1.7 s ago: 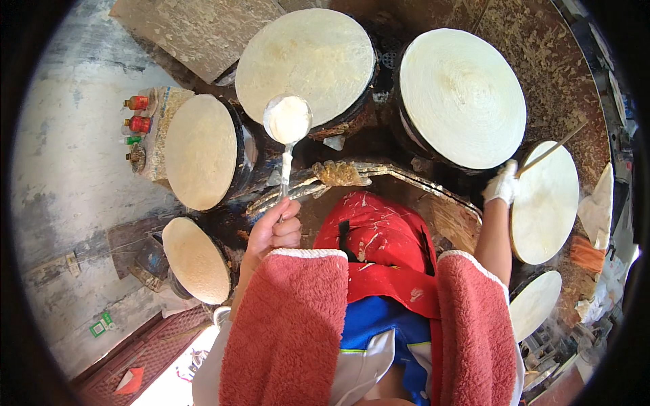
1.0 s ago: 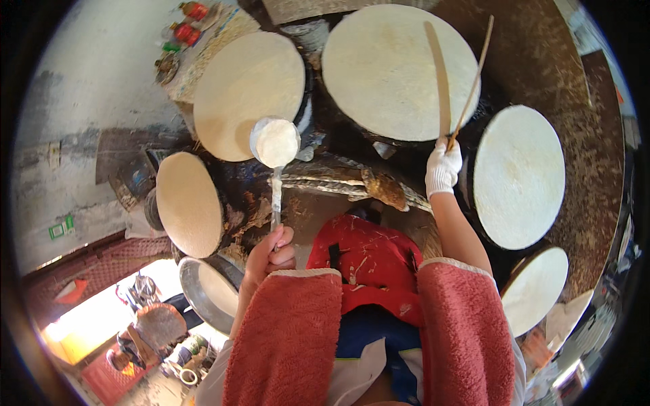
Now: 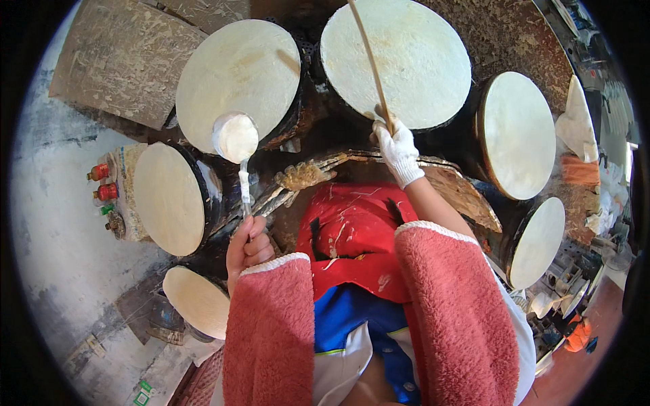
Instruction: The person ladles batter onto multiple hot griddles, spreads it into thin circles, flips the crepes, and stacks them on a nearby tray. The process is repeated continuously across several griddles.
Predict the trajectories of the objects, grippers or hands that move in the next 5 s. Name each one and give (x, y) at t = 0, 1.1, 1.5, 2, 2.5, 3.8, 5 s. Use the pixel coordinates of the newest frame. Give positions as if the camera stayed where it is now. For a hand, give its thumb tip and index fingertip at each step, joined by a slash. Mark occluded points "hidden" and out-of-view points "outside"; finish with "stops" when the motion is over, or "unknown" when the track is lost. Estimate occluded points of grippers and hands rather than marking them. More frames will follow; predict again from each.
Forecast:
metal ladle: (243, 167) (243, 158) (242, 156) (242, 154) (244, 150) (440, 189) (459, 274)
long wooden spreader stick: (372, 63) (309, 71) (307, 81) (324, 53) (314, 47) (594, 276) (515, 345)
thin round crepe: (396, 61) (396, 61) (396, 61) (396, 61) (396, 61) (573, 216) (498, 341)
left hand: (247, 217)/(247, 235) (249, 209)/(249, 226) (248, 209)/(248, 225) (247, 205)/(246, 224) (249, 202)/(249, 220) (404, 227)/(398, 246) (431, 299)/(427, 316)
right hand: (377, 126)/(374, 122) (366, 112)/(372, 104) (366, 113)/(373, 105) (375, 100)/(382, 93) (368, 97)/(376, 90) (589, 263)/(584, 267) (496, 350)/(490, 348)

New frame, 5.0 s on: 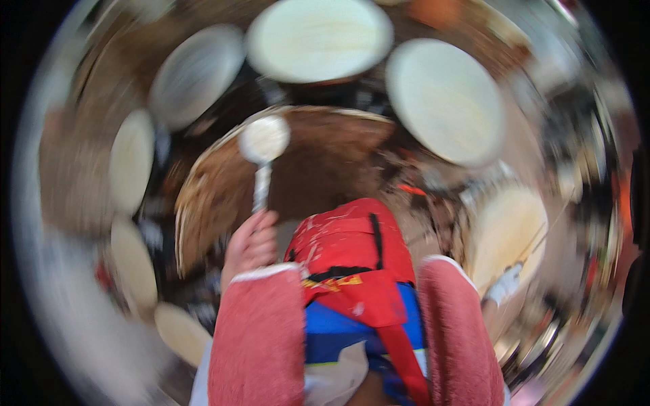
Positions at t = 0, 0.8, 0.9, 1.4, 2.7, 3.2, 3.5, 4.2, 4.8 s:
metal ladle: (263, 170) (287, 365) (288, 362) (275, 380) (214, 333) (159, 106) (213, 65) (106, 81) (93, 128)
long wooden spreader stick: (538, 239) (260, 362) (262, 362) (269, 371) (191, 264) (263, 74) (243, 66) (237, 54) (212, 58)
left hand: (258, 211)/(254, 228) (301, 357)/(306, 361) (299, 352)/(304, 356) (278, 377)/(286, 380) (234, 337)/(242, 348) (174, 126)/(169, 142) (225, 75)/(218, 83) (115, 98)/(111, 110) (107, 146)/(107, 156)
right hand: (515, 260)/(507, 262) (261, 351)/(262, 345) (264, 350)/(264, 343) (274, 363)/(276, 354) (253, 262)/(237, 253) (280, 136)/(288, 123) (245, 120)/(256, 113) (225, 97)/(236, 96) (221, 87)/(231, 84)

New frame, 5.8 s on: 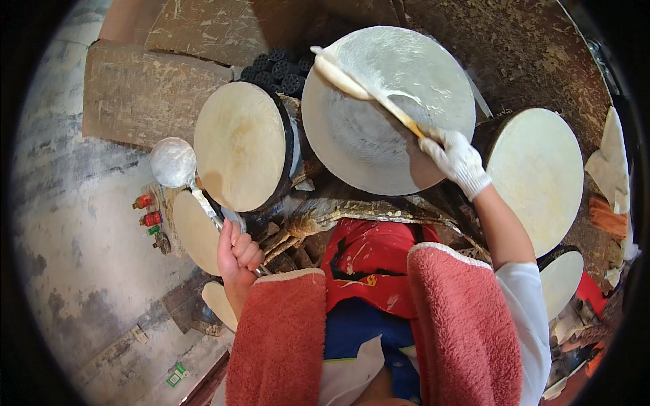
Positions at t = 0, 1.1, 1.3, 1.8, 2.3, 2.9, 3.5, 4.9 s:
metal ladle: (195, 191) (211, 226) (209, 216) (182, 239) (180, 235) (191, 226) (215, 227) (253, 176)
long wooden spreader stick: (371, 91) (367, 153) (376, 182) (347, 127) (345, 126) (388, 153) (427, 159) (459, 141)
left hand: (222, 219)/(230, 242) (240, 253)/(246, 274) (232, 242)/(235, 263) (203, 258)/(207, 274) (199, 254)/(201, 270) (211, 249)/(213, 267) (235, 252)/(237, 273) (271, 213)/(264, 233)
right hand: (425, 144)/(424, 130) (433, 199)/(431, 182) (410, 246)/(412, 235) (334, 184)/(331, 190) (337, 182)/(332, 189) (385, 212)/(373, 222) (434, 223)/(418, 228) (444, 203)/(438, 202)

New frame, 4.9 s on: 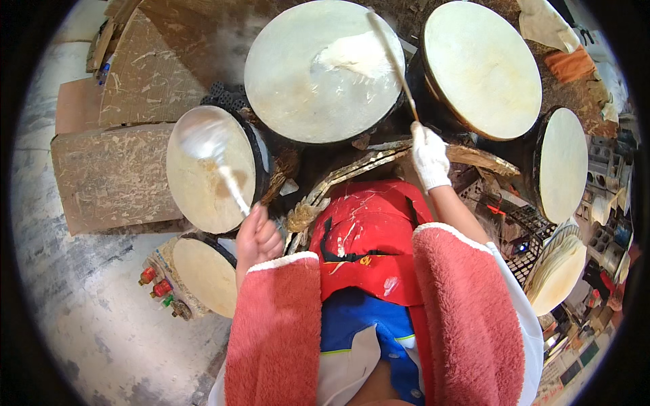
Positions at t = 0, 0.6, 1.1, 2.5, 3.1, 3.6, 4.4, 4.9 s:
metal ladle: (225, 173) (282, 107) (304, 117) (231, 306) (230, 302) (228, 308) (229, 305) (232, 288)
long wooden spreader stick: (396, 66) (343, 82) (327, 83) (227, 239) (237, 119) (202, 212) (152, 130) outside
thin round crepe: (211, 171) (211, 171) (211, 171) (211, 171) (211, 171) (211, 171) (186, 139) outside
left hand: (256, 204)/(257, 226) (293, 125)/(295, 137) (316, 124)/(320, 139) (254, 327)/(261, 337) (250, 324)/(256, 334) (251, 328)/(257, 338) (251, 325)/(259, 334) (263, 329)/(272, 340)
right hand: (415, 123)/(412, 131) (384, 132)/(387, 138) (375, 130)/(374, 152) (256, 201)/(247, 195) (273, 170)/(278, 168) (254, 219)/(244, 198) (173, 141)/(179, 124) (444, 1)/(446, 10)

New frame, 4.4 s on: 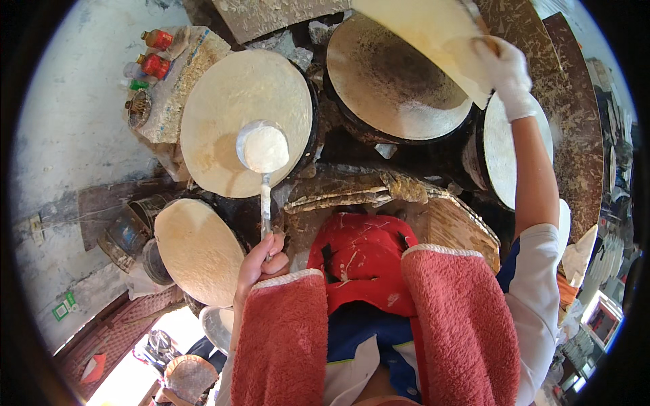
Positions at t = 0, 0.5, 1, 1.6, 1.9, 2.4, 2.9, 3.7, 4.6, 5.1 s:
metal ladle: (265, 183) (392, 195) (493, 289) (502, 318) (495, 314) (291, 304) (238, 313) (206, 381) (270, 338) (371, 122)
long wooden spreader stick: (473, 15) (609, 234) outside outside (394, 389) (366, 247) (230, 309) (216, 357) (285, 280) (453, 131)
thin round crepe: (427, 36) (563, 152) (504, 364) (433, 382) (434, 383) hidden hidden hidden hidden hidden
left hand: (268, 233)/(269, 253) (354, 270)/(340, 290) (474, 298)/(468, 310) (491, 323)/(488, 332) (478, 324)/(474, 333) (307, 322)/(310, 333) (256, 319)/(263, 322) (226, 384)/(235, 390) (281, 346)/(283, 359) (383, 153)/(363, 174)
right hand: (476, 46)/(479, 45) (582, 215)/(577, 216) (485, 404)/(483, 402) (400, 395)/(398, 394) (403, 400)/(396, 395) (407, 308)/(408, 297) (252, 309)/(252, 302) (255, 356)/(251, 348) (371, 306)/(364, 297) (431, 219)/(439, 203)

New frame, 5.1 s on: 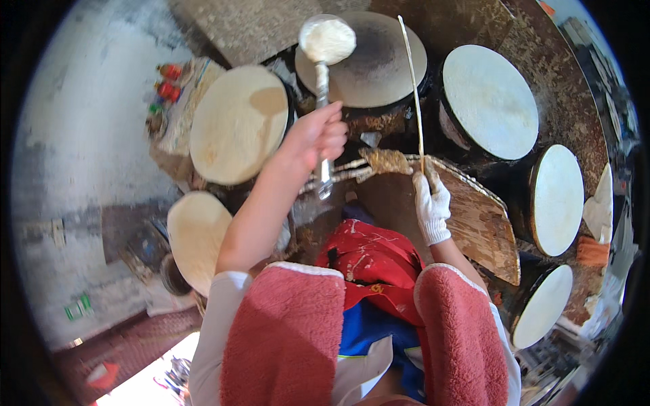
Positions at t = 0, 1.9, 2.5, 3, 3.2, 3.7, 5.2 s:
metal ladle: (322, 81) (197, 73) (194, 104) (195, 137) (204, 151) (207, 164) (165, 189)
long wooden spreader stick: (415, 91) (381, 41) (380, 27) (358, 30) (343, 50) (334, 59) (363, 73)
left hand: (339, 105)/(325, 123) (215, 96)/(215, 115) (217, 130)/(223, 145) (227, 164)/(238, 177) (237, 178)/(247, 193) (240, 190)/(250, 207) (184, 210)/(184, 228)
right hand: (418, 178)/(424, 163) (402, 79)/(407, 78) (411, 56)/(410, 52) (404, 48)/(400, 46) (397, 60)/(392, 59) (388, 63)/(381, 60) (364, 114)/(354, 126)

